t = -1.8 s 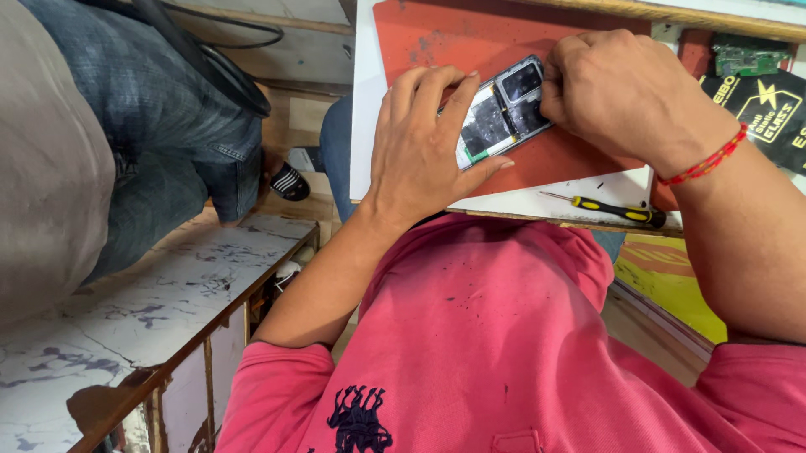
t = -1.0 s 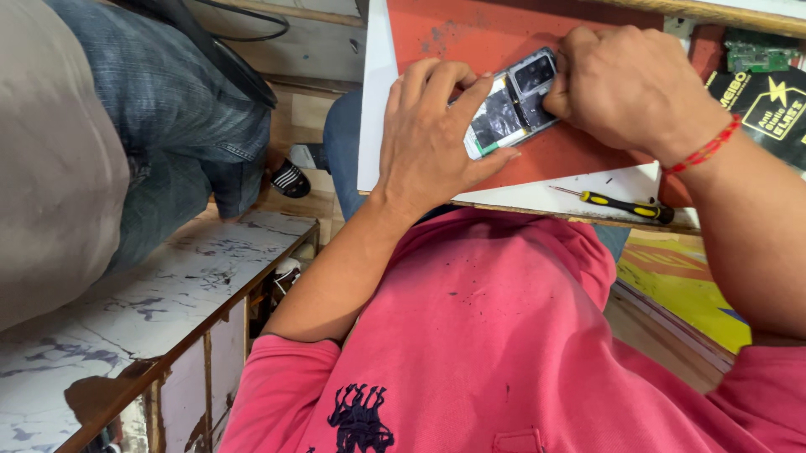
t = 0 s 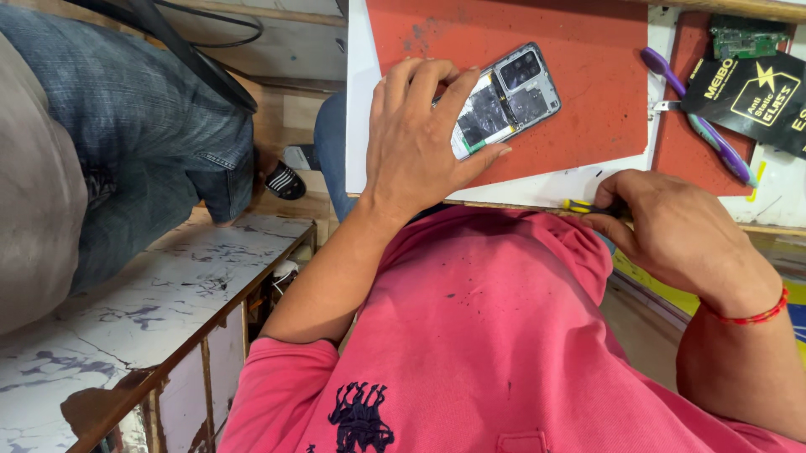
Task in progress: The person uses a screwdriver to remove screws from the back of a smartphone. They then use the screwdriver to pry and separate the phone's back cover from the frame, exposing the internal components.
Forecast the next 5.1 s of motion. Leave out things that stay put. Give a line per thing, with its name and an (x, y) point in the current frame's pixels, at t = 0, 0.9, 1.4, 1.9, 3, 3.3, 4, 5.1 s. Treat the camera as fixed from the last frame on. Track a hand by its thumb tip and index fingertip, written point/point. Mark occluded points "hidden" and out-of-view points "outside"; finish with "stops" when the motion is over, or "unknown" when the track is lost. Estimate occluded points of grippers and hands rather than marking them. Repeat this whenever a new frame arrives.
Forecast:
smartphone with exposed internals: (479, 116) (479, 116) (474, 116) (475, 116) (472, 135) (476, 130) (484, 141) (483, 132)
yellow and black screwdriver: (592, 208) (628, 70) (584, 49) (585, 46) (575, 45) (582, 44) (642, 47) (645, 50)
left hand: (503, 149)/(476, 72) (503, 153)/(474, 77) (501, 153)/(475, 75) (502, 155)/(475, 77) (522, 85)/(530, 70) (535, 115)/(527, 68) (543, 71)/(537, 68) (529, 105)/(536, 62)
right hand: (594, 221)/(609, 201) (645, 73)/(654, 67) (588, 48)/(612, 34) (583, 49)/(589, 28) (552, 68)/(593, 37) (588, 46)/(586, 51) (639, 30)/(654, 41) (640, 59)/(644, 55)

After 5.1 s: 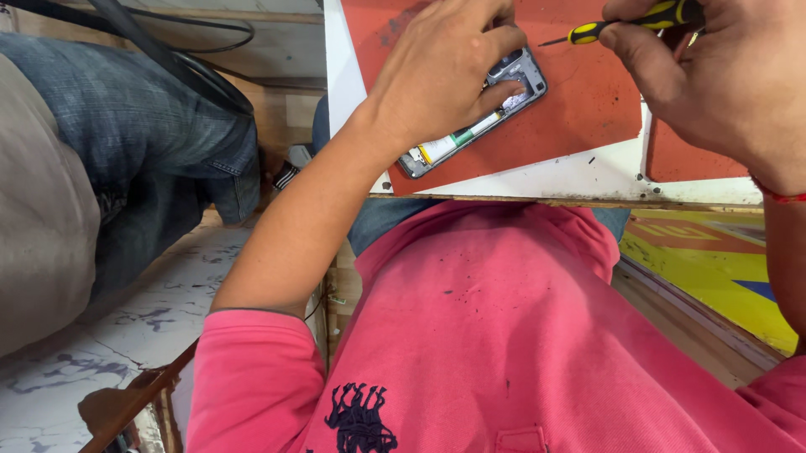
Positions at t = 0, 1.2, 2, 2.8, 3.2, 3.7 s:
yellow and black screwdriver: (617, 26) (591, 30) (571, 26) (569, 22) (573, 20) (570, 27)
right hand: (620, 37)/(624, 32) (598, 27)/(611, 30) (561, 26)/(551, 16) (561, 34)/(576, 23) (562, 25)/(556, 14) (574, 23)/(599, 17)

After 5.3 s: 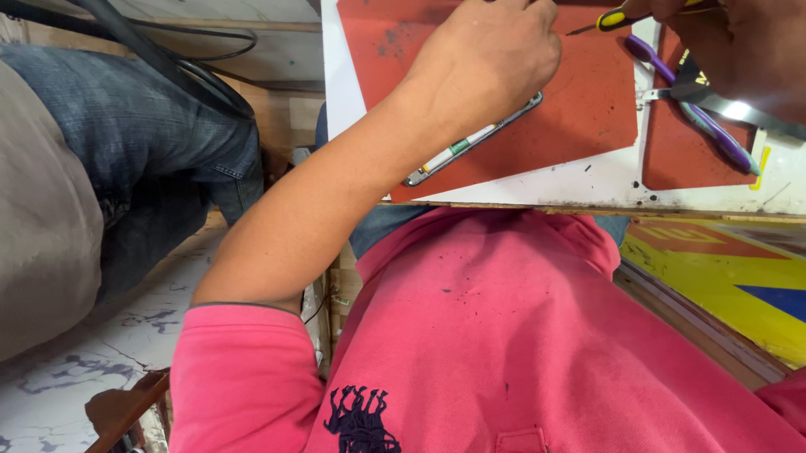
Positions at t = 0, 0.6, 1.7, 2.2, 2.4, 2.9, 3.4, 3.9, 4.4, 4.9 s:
smartphone with exposed internals: (474, 137) (474, 137) (474, 137) (474, 137) (474, 137) (481, 107) (474, 109) (478, 107) (470, 134) (475, 100)
yellow and black screwdriver: (633, 15) (657, 53) (635, 95) (640, 100) (637, 90) (604, 73) (596, 71) (599, 67) (658, 77) (597, 103)
left hand: (527, 61)/(521, 60) (545, 65)/(537, 62) (529, 50)/(522, 45) (479, 37)/(488, 12) unknown
right hand: (675, 14)/(657, 15) (688, 52)/(695, 50) (640, 98)/(686, 97) (645, 104)/(695, 97) (642, 101)/(689, 86) (614, 78)/(626, 72) (621, 66)/(631, 72) (623, 66)/(640, 73) (669, 89)/(696, 83) (599, 113)/(621, 109)

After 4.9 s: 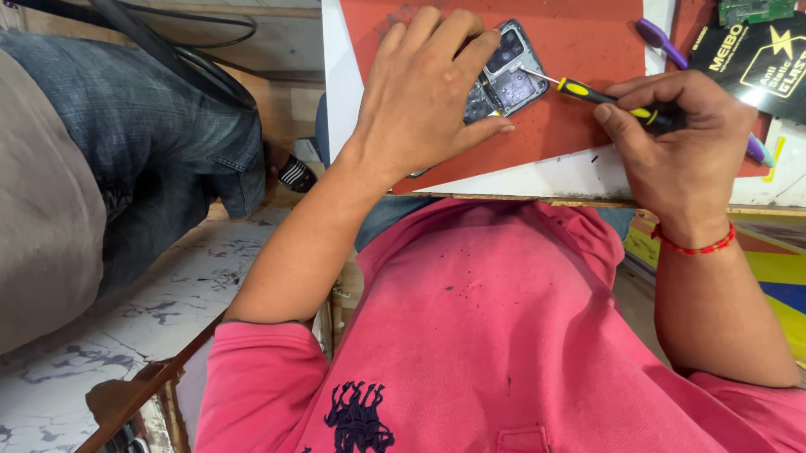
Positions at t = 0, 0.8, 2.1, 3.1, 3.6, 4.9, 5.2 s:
smartphone with exposed internals: (477, 96) (474, 98) (465, 110) stops
yellow and black screwdriver: (603, 98) (603, 101) (627, 95) (628, 101) (607, 69) (606, 69) (588, 80)
left hand: (505, 131)/(496, 35) (504, 133)/(493, 39) (517, 59)/(513, 63) unknown
right hand: (605, 108)/(628, 105) (609, 110)/(631, 104) (626, 97)/(652, 96) (633, 112)/(662, 110) (633, 84)/(665, 72) (618, 89)/(645, 79) (614, 90)/(641, 89)

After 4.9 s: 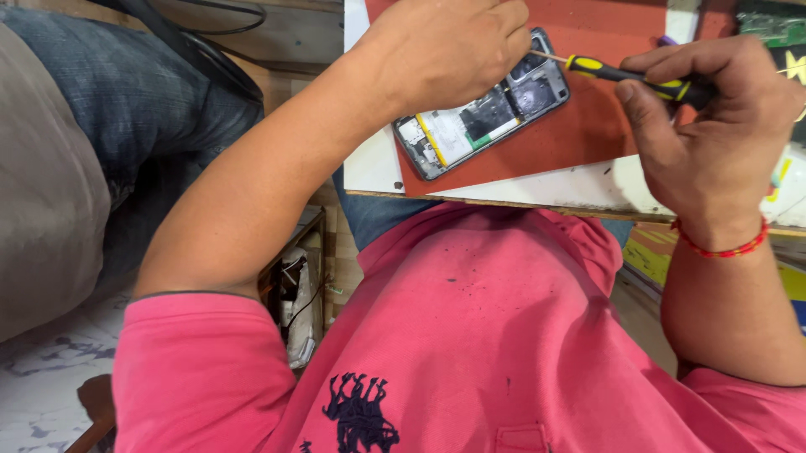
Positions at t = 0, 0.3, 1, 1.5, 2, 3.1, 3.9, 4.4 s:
smartphone with exposed internals: (481, 111) (481, 111) (466, 117) (456, 118) (457, 118) (457, 118) (470, 113) (470, 113)
yellow and black screwdriver: (622, 76) (603, 85) (576, 59) (546, 57) (545, 56) hidden outside (617, 52)
left hand: (496, 58)/(485, 51) (483, 64)/(474, 65) (491, 162)/(462, 70) (487, 164)/(461, 77) (487, 163)/(460, 77) (482, 157)/(455, 68) (476, 64)/(473, 55) (477, 62)/(477, 49)
right hand: (633, 96)/(662, 87) (629, 97)/(657, 97) (617, 69)/(615, 75) (576, 52)/(576, 61) (572, 58)/(572, 62) unknown

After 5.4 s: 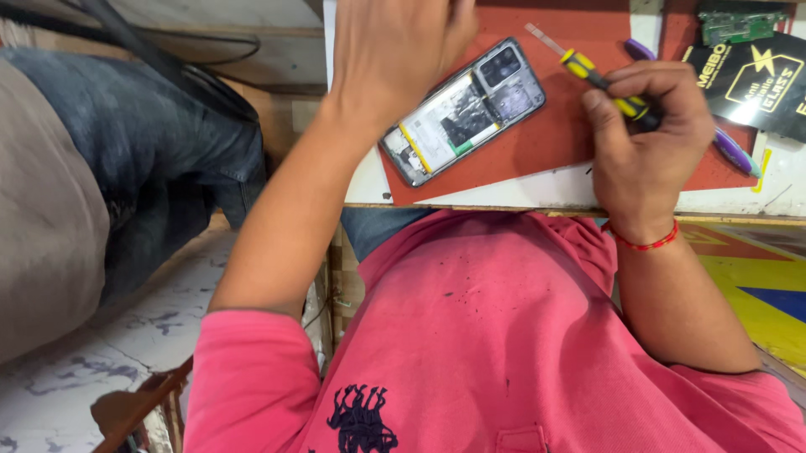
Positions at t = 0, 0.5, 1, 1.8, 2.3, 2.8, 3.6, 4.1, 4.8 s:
smartphone with exposed internals: (462, 112) (462, 112) (485, 109) (448, 98) (444, 102) (445, 96) (443, 104) stops
yellow and black screwdriver: (596, 79) (614, 83) (632, 75) (619, 94) (579, 75) (547, 53) (526, 38) (525, 42) (523, 47)
right hand: (591, 98)/(615, 102) (608, 92)/(639, 97) (636, 93)/(661, 94) (633, 101)/(658, 101) (589, 67)/(610, 76) (553, 55)/(593, 50) (526, 40)/(521, 21) (528, 31)/(513, 13) (542, 36)/(533, 12)

